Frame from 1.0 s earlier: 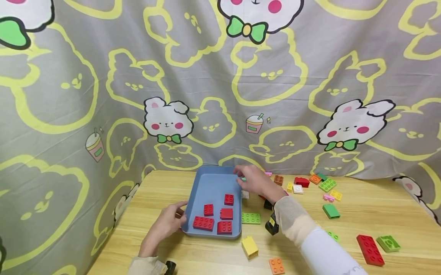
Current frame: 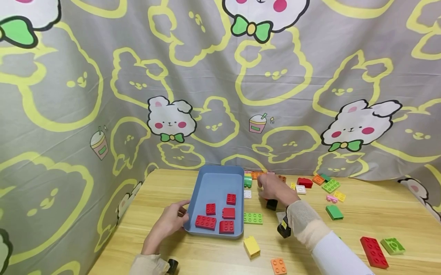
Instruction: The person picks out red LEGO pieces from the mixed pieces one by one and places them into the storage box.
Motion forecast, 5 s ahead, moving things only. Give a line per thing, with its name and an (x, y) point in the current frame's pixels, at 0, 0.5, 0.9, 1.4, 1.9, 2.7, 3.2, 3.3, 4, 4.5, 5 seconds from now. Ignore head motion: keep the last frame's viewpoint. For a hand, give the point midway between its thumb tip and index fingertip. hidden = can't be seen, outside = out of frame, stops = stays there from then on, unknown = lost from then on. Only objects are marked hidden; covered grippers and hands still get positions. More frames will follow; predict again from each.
small square red brick: (264, 191) (262, 188) (261, 185) (247, 183) (226, 190) (205, 195) (203, 200) stops
right hand: (261, 192) (266, 195) (262, 190) (244, 186) (223, 191) (202, 198) (201, 204) (201, 205) (220, 195) (257, 200) (302, 221)

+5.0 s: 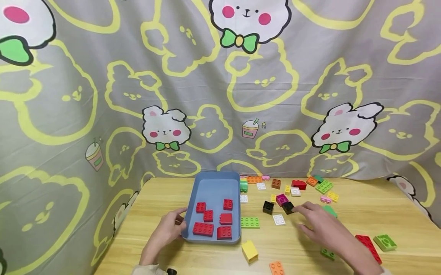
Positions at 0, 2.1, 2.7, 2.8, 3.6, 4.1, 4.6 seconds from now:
long red brick: (369, 247) hidden (299, 205) (290, 202) (236, 190) (221, 190) (216, 195)

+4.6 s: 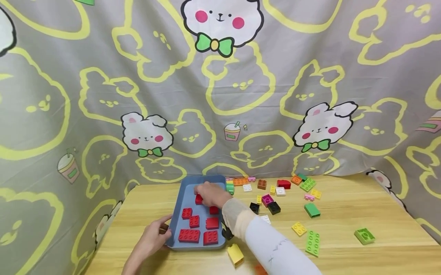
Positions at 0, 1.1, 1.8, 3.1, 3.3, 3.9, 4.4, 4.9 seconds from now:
tall red brick: (283, 184) (283, 184) (283, 184) (282, 177) (282, 177) (275, 172) (256, 173) (231, 174)
left hand: (171, 226) (171, 225) (170, 226) (171, 219) stops
right hand: (199, 200) (231, 179) (276, 178) (281, 183) (281, 182) (275, 176) (255, 175) (230, 177)

